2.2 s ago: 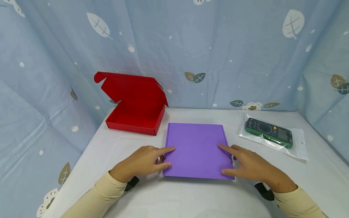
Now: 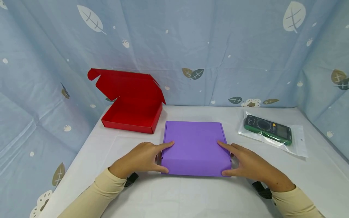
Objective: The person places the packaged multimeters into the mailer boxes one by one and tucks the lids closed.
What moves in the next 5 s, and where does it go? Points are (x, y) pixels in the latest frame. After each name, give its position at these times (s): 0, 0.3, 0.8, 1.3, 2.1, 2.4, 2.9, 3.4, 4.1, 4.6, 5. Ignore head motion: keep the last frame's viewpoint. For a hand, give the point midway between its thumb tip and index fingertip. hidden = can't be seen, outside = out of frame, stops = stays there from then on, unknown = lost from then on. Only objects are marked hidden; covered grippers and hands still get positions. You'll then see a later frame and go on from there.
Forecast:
purple mailer box: (195, 148) (195, 148) (195, 148) (195, 148) (195, 147) (195, 147) (195, 146) (195, 146) (196, 137) (197, 131) (198, 128)
left hand: (169, 160) (169, 160) (169, 159) (169, 159) (169, 159) (169, 158) (169, 158) (169, 158) (172, 147) (174, 141) (176, 137)
right hand: (219, 159) (219, 159) (219, 158) (220, 159) (219, 159) (219, 158) (218, 158) (219, 157) (219, 147) (219, 142) (219, 138)

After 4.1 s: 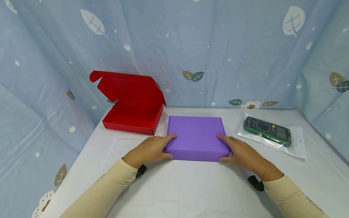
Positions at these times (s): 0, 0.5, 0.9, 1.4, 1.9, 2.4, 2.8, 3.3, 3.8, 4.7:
purple mailer box: (196, 138) (198, 132) (198, 129) (199, 125) (199, 121) (199, 119) stops
left hand: (173, 148) (175, 143) (176, 139) (178, 134) (178, 130) (179, 127) stops
right hand: (219, 148) (219, 143) (219, 139) (219, 134) (218, 129) (218, 127) (217, 124) (220, 124) (242, 125) (257, 129)

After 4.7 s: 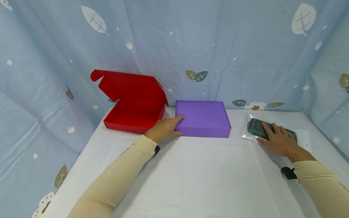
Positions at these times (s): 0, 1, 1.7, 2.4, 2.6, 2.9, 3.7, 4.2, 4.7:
red mailer box: (135, 109) (136, 109) (137, 109) (137, 111) (138, 113) (138, 115) (138, 120) (137, 125) (137, 131)
green multimeter in plastic bag: (272, 133) (274, 135) (273, 136) (272, 138) (272, 139) (272, 139) (272, 140) (273, 141) (274, 142)
left hand: (181, 126) (121, 111) (109, 114) (108, 119) (108, 120) (107, 123) (106, 129) (106, 135) (105, 140)
right hand: (262, 131) (265, 133) (269, 136) (269, 138) (270, 138) (270, 139) (271, 140) stops

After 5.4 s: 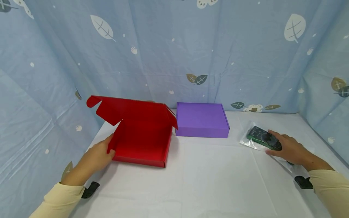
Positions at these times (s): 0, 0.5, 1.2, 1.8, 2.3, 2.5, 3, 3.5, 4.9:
red mailer box: (140, 135) (142, 138) (148, 141) (158, 142) (165, 142) (167, 143) (171, 143) (176, 144) (184, 144)
green multimeter in plastic bag: (270, 142) (271, 143) (272, 143) (272, 144) (273, 146) (273, 147) (269, 152) (267, 156) (258, 166)
left hand: (110, 144) (111, 147) (116, 150) (125, 150) (132, 152) (133, 152) (138, 152) (143, 152) (151, 153)
right hand: (269, 143) (269, 143) (269, 143) (270, 144) (269, 146) (268, 147) (263, 151) (258, 155) (248, 167)

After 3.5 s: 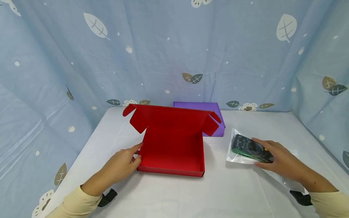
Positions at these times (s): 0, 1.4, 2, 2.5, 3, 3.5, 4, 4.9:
red mailer box: (172, 143) (180, 143) (185, 143) (189, 143) (192, 143) (195, 142) stops
green multimeter in plastic bag: (261, 153) (253, 164) (251, 164) (243, 160) (233, 156) (223, 154) (217, 152) (207, 151)
left hand: (139, 152) (147, 152) (152, 154) (157, 155) (161, 155) (164, 154) stops
right hand: (253, 153) (243, 165) (241, 166) (233, 162) (224, 159) (216, 157) (210, 155) (199, 154)

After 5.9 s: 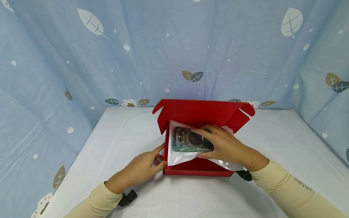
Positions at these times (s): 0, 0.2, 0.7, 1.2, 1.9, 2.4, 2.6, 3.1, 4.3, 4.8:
green multimeter in plastic bag: (202, 142) (201, 141) (200, 144) (199, 146) (198, 146) (198, 147) (198, 147) (198, 149) stops
right hand: (193, 146) (193, 145) (191, 148) (190, 150) (190, 150) (189, 152) (189, 152) (189, 154) (188, 154) (192, 151)

